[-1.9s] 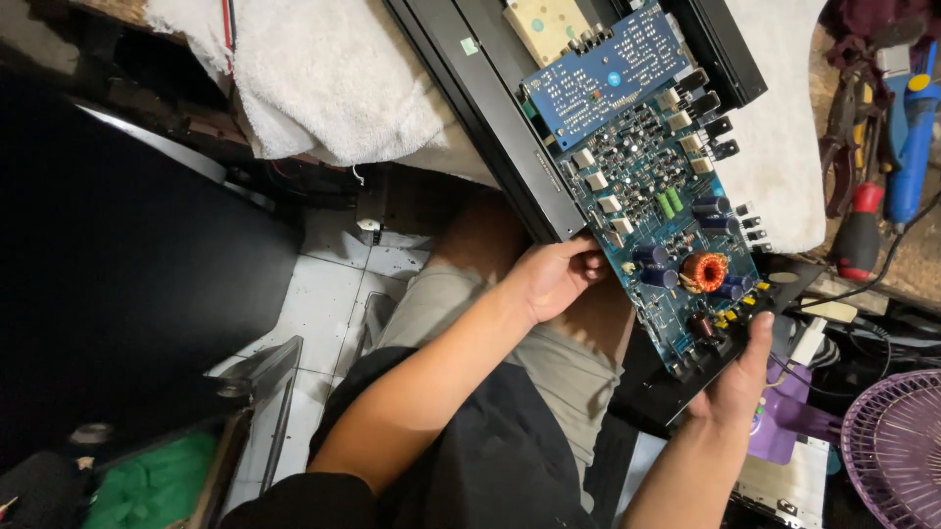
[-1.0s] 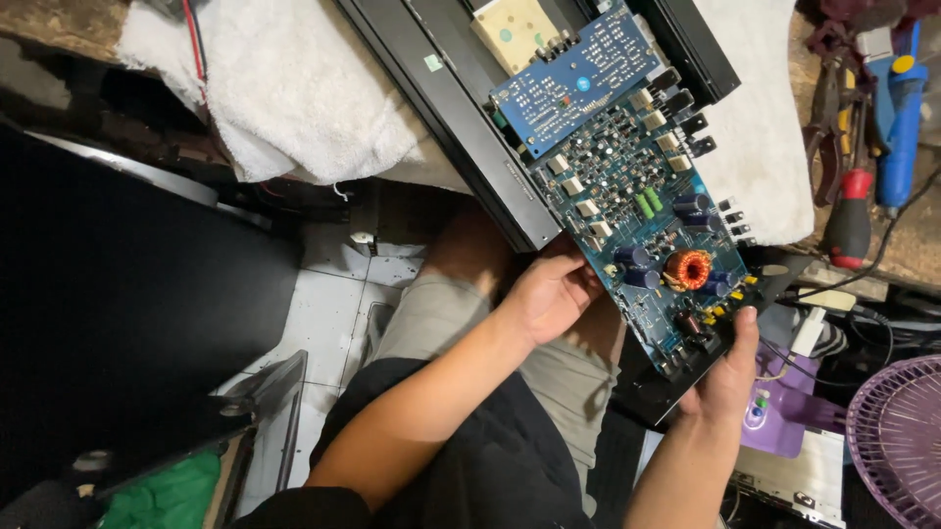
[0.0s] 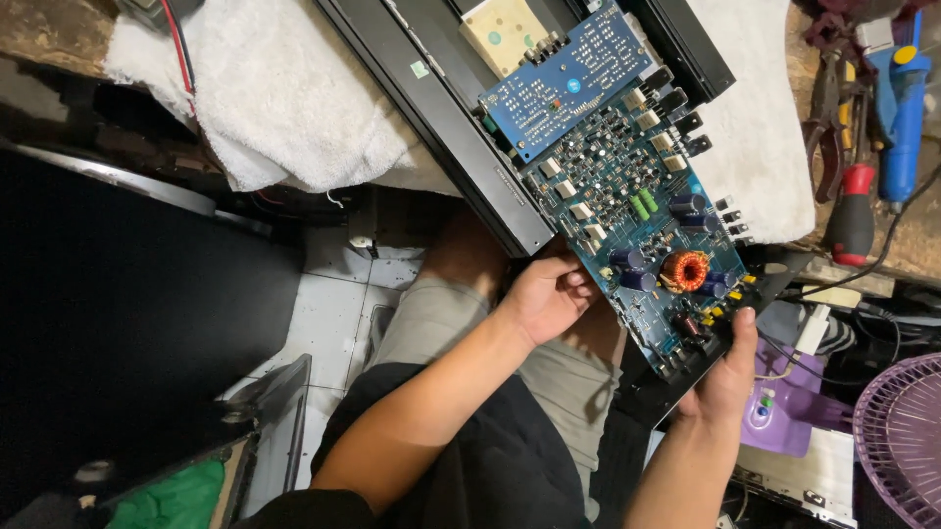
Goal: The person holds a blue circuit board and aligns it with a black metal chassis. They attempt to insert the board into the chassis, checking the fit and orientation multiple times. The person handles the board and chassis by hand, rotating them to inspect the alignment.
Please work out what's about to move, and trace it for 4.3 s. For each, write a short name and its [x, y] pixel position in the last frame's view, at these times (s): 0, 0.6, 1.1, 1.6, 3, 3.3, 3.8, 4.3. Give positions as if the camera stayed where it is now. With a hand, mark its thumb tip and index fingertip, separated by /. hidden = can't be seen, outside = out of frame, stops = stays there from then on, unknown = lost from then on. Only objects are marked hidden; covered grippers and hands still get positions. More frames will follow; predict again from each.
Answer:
left hand: [584, 262]/[570, 266] [589, 264]/[579, 261] [580, 262]/[556, 265] [573, 264]/[571, 264] [543, 247]/[557, 257] [549, 244]/[558, 258] [567, 265]/[574, 271] [626, 255]/[642, 245]
right hand: [748, 297]/[701, 282] [745, 292]/[699, 277] [743, 291]/[699, 278] [746, 301]/[708, 286] [748, 309]/[722, 297] [747, 306]/[720, 295] [762, 313]/[731, 298] [766, 319]/[725, 291]

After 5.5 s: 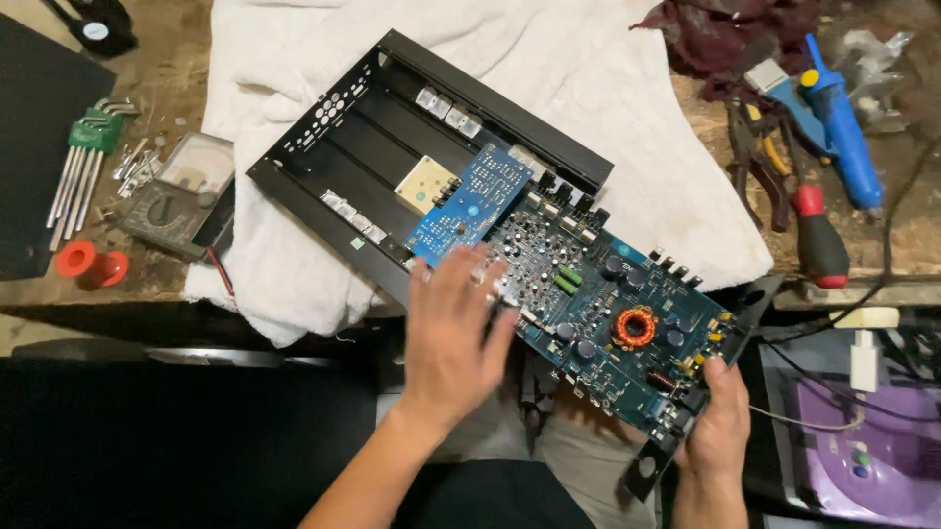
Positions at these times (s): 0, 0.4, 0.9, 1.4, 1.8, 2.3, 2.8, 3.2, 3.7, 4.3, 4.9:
blue circuit board: [556, 278] [551, 282] [527, 311] [509, 298] [493, 271] [492, 267] [488, 258] [494, 259] [491, 265] [495, 264] [499, 270]
black metal chassis: [428, 184] [430, 189] [446, 174] [446, 166] [444, 168] [442, 167] [440, 162] [439, 152] stops
left hand: [512, 309]/[492, 272] [427, 269]/[325, 241] [398, 253]/[323, 193] [391, 240]/[325, 175] [393, 236]/[330, 174] [393, 235]/[328, 175] [392, 234]/[326, 176] [349, 288]/[339, 275] [467, 318]/[469, 311] [471, 310]/[487, 308] [437, 316]/[438, 290]
right hand: [716, 358]/[698, 332] [702, 358]/[689, 336] [631, 444]/[654, 400] [589, 426]/[601, 398] [564, 374]/[565, 372] [572, 398]/[574, 387] [573, 385]/[590, 344] [575, 384]/[588, 339] [557, 387]/[567, 347] [557, 386]/[571, 347] [570, 388]/[584, 346]

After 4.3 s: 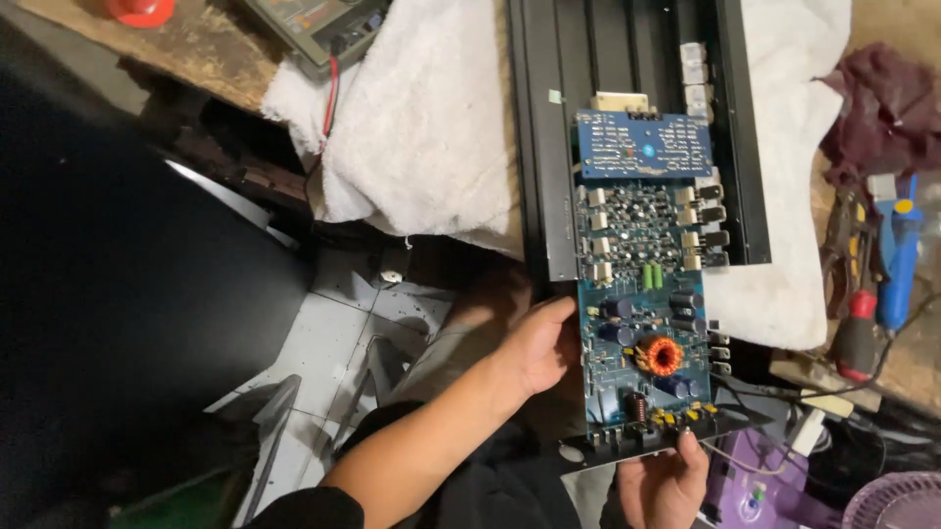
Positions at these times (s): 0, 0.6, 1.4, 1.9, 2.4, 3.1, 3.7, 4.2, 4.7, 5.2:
blue circuit board: [643, 272] [641, 278] [645, 275] [641, 274] [663, 282] [666, 285] [666, 285] [660, 281] [670, 286] [671, 284]
left hand: [591, 305]/[605, 309] [628, 327]/[650, 303] [631, 333]/[651, 330] [659, 325]/[692, 320] [641, 319]/[626, 320] [646, 352]/[636, 340] [645, 341]/[646, 333] [597, 313]/[625, 323] [609, 323]/[648, 330] [597, 336]/[647, 350]

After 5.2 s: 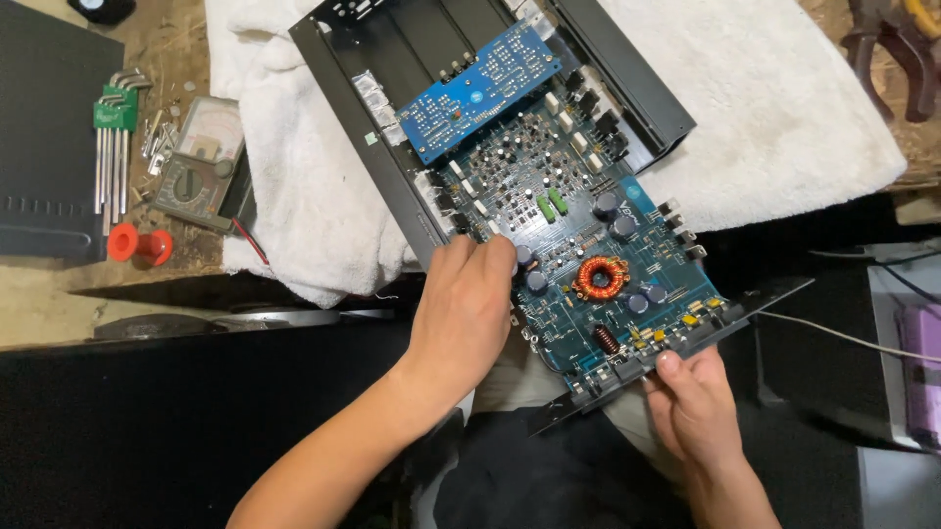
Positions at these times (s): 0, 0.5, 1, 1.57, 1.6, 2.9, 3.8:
left hand: [461, 294]/[498, 287] [483, 280]/[515, 279] [478, 280]/[512, 273] [475, 278]/[509, 278] [476, 276]/[509, 280] [507, 279]/[513, 245] [457, 244]/[354, 186]
right hand: [659, 351]/[661, 299] [659, 355]/[673, 302] [659, 354]/[647, 306] [659, 352]/[652, 299] [659, 352]/[651, 299] [661, 356]/[672, 301] [630, 365]/[654, 308]

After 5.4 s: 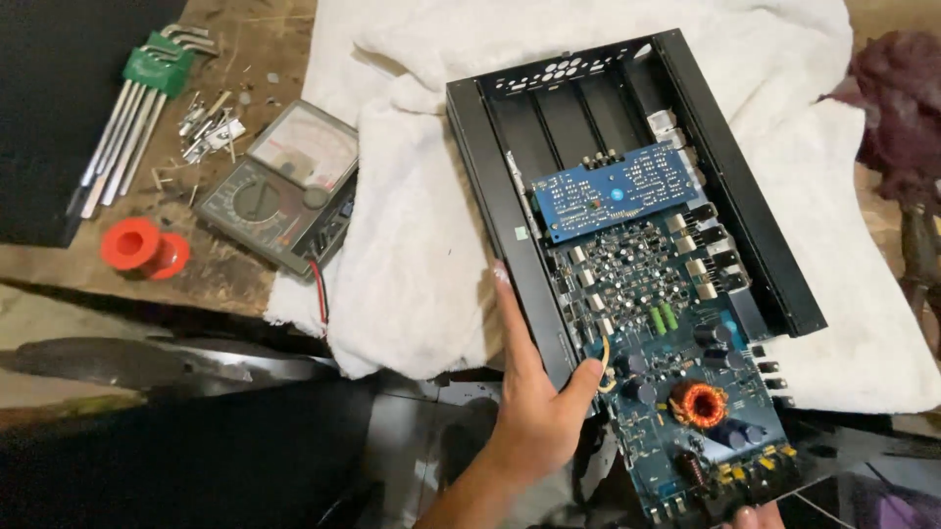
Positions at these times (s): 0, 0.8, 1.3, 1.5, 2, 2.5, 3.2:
blue circuit board: hidden hidden [635, 318] [637, 311] [659, 315] [645, 312] [669, 314]
black metal chassis: [617, 206] [616, 215] [632, 212] [632, 216] [641, 228] [638, 232] [633, 221]
left hand: [595, 358]/[500, 281] [590, 366]/[484, 306] [609, 356]/[524, 277] [614, 365]/[523, 287] [623, 387]/[542, 298] [622, 389]/[532, 297] [623, 381]/[528, 292]

